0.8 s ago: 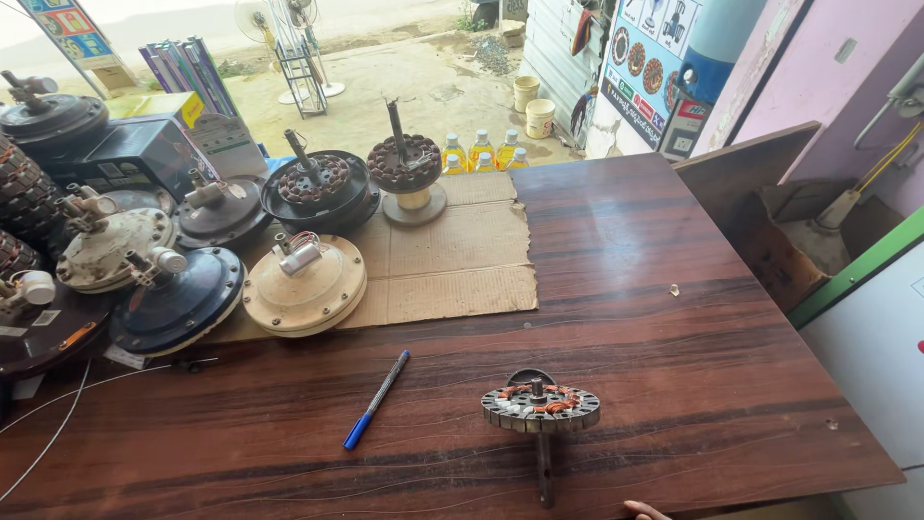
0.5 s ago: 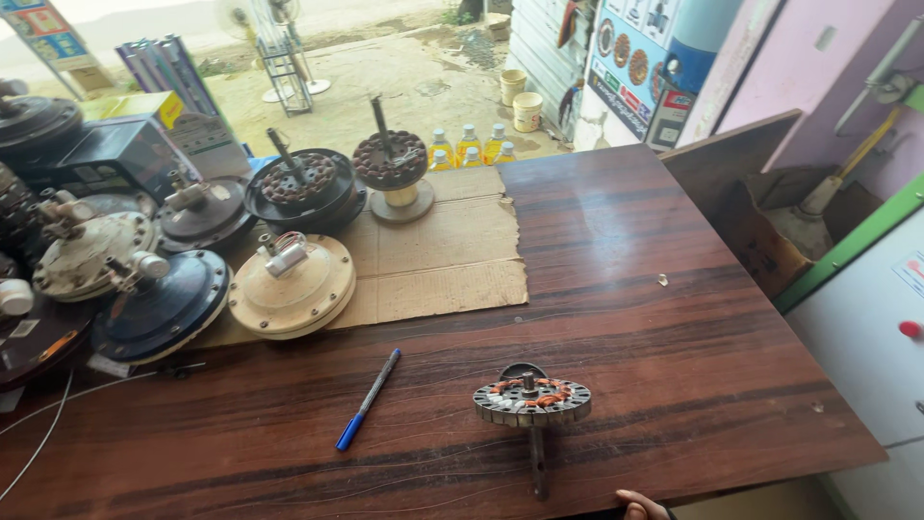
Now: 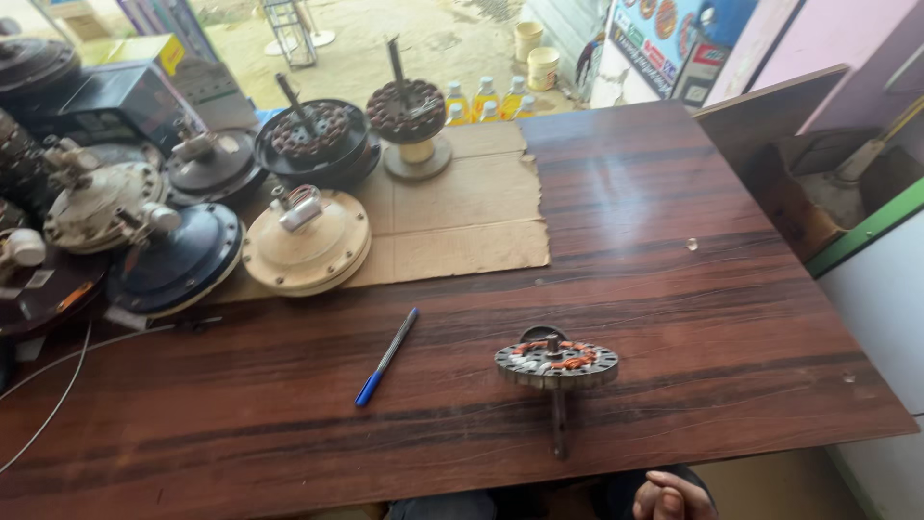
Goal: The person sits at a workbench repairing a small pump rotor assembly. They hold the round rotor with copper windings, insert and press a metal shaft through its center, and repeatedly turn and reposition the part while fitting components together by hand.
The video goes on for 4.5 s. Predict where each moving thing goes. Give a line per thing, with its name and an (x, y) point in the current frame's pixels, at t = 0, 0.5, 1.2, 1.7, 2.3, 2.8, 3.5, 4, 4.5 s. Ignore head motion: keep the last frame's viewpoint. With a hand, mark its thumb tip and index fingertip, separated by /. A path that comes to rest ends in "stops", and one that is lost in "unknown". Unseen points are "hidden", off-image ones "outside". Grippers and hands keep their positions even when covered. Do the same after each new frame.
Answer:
round rotor with copper windings and shaft: (556, 363) (556, 363) (573, 352) (570, 340) (594, 336) (584, 332) (574, 347) (573, 343) (572, 336)
thin copper winding wire: hidden hidden (625, 417) (585, 355) (602, 337) (586, 298) (607, 348) (574, 382) (591, 440)
left hand: (421, 478)/(466, 446) (377, 482)/(438, 425) (600, 402)/(592, 394) (591, 384)/(593, 377) (615, 375)/(620, 368) (591, 364)/(581, 358) (578, 367)/(587, 327) (572, 364)/(584, 325) (565, 417)/(584, 396)
right hand: (669, 481)/(659, 458) (567, 405)/(582, 387) (664, 430)/(656, 417) (594, 350)/(592, 337) (611, 318)/(603, 313) (589, 284)/(592, 280) (619, 353)/(612, 348) (583, 391)/(577, 382) (613, 457)/(604, 442)

